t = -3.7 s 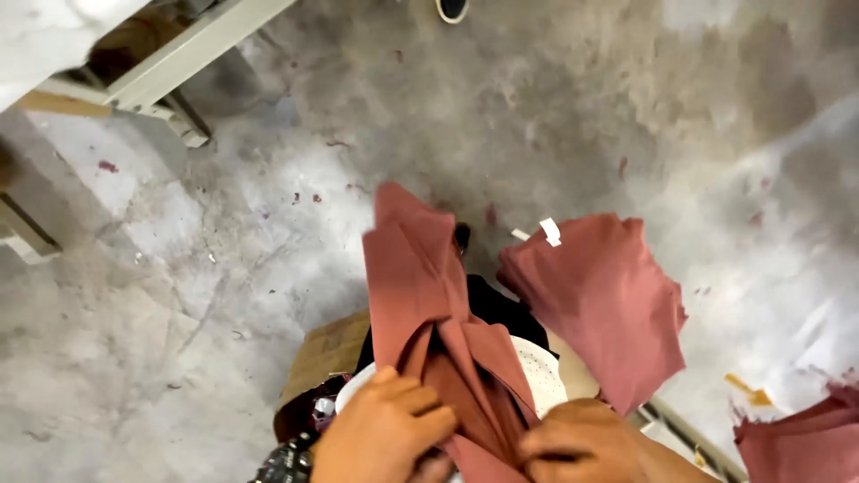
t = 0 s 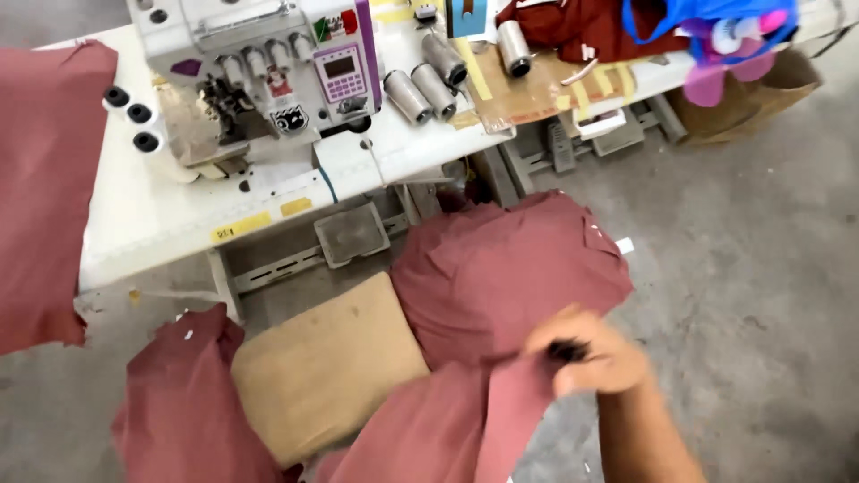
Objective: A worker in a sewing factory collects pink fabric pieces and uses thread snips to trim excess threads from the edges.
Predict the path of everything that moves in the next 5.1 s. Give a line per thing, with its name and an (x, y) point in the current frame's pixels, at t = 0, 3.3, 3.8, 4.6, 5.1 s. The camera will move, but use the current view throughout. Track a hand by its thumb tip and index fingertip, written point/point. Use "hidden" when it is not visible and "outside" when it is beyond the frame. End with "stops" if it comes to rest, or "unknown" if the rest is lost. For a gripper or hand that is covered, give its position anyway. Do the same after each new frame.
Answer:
pink fabric garment piece: (450, 423) hidden hidden (238, 259) (252, 258)
black thread snips: (566, 352) (476, 290) (511, 305) (360, 230) (330, 207)
right hand: (545, 376)/(523, 356) (455, 284)/(470, 276) (502, 310)/(504, 294) (337, 248)/(334, 215) (310, 220)/(305, 222)

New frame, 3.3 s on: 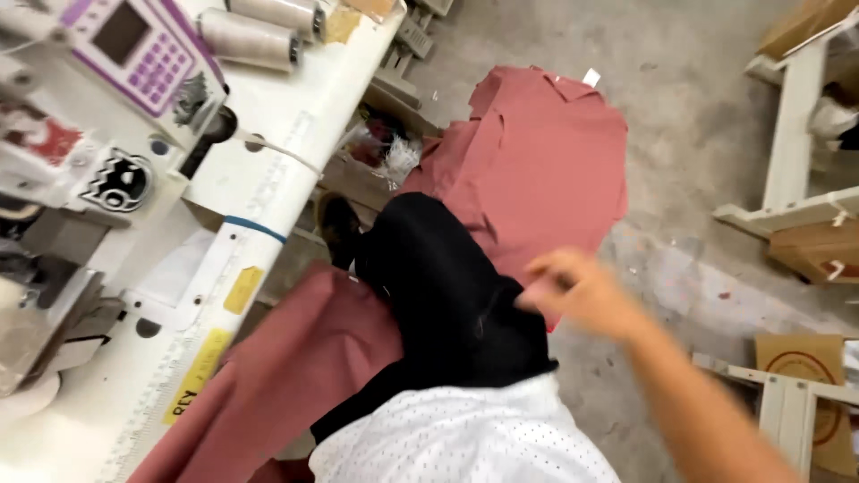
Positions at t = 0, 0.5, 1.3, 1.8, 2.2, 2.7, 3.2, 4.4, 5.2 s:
pink fabric garment piece: hidden hidden outside (321, 482) (327, 476) (327, 471) (323, 479) stops
black thread snips: (557, 280) (575, 261) (415, 334) (351, 335) (346, 318) (350, 294) (328, 392) (330, 397) (333, 398)
right hand: (531, 292)/(537, 271) (569, 273)/(559, 256) (406, 375)/(369, 342) (343, 371)/(337, 376) (334, 350)/(331, 358) (340, 321)/(328, 310) (344, 406)/(295, 380) (341, 403)/(308, 393) (345, 406)/(311, 387)

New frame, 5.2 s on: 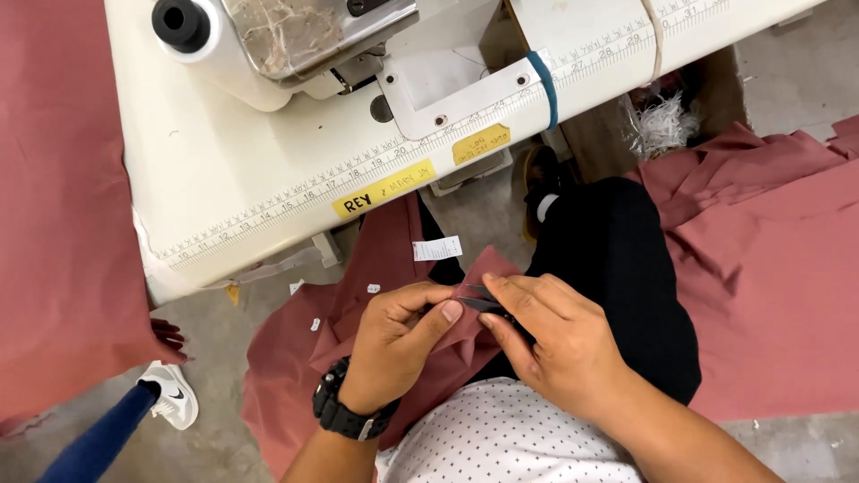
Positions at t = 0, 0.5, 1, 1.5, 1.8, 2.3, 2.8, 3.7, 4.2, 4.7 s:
pink fabric garment piece: (423, 352) (421, 350) (424, 351) (427, 335) (431, 354) (419, 357) (420, 359) (424, 359) stops
black thread snips: (491, 303) (525, 281) (537, 271) (549, 264) (527, 286) (498, 288) (497, 288) (521, 277) (498, 289) (500, 290)
left hand: (453, 310)/(468, 300) (453, 317)/(458, 293) (441, 314)/(454, 301) (415, 286)/(410, 306) (452, 314)/(450, 290) (440, 292)/(454, 281) (438, 293)/(449, 272) (443, 289)/(455, 282) (450, 286)/(461, 275) (451, 286)/(462, 277)
right hand: (490, 317)/(489, 277) (507, 300)/(500, 256) (495, 286)/(492, 284) (502, 271)/(501, 274) (484, 297)/(483, 297) (489, 309)/(486, 257) (488, 308)/(487, 257) (500, 300)/(505, 247) (492, 309)/(492, 260) (490, 310)/(492, 260)

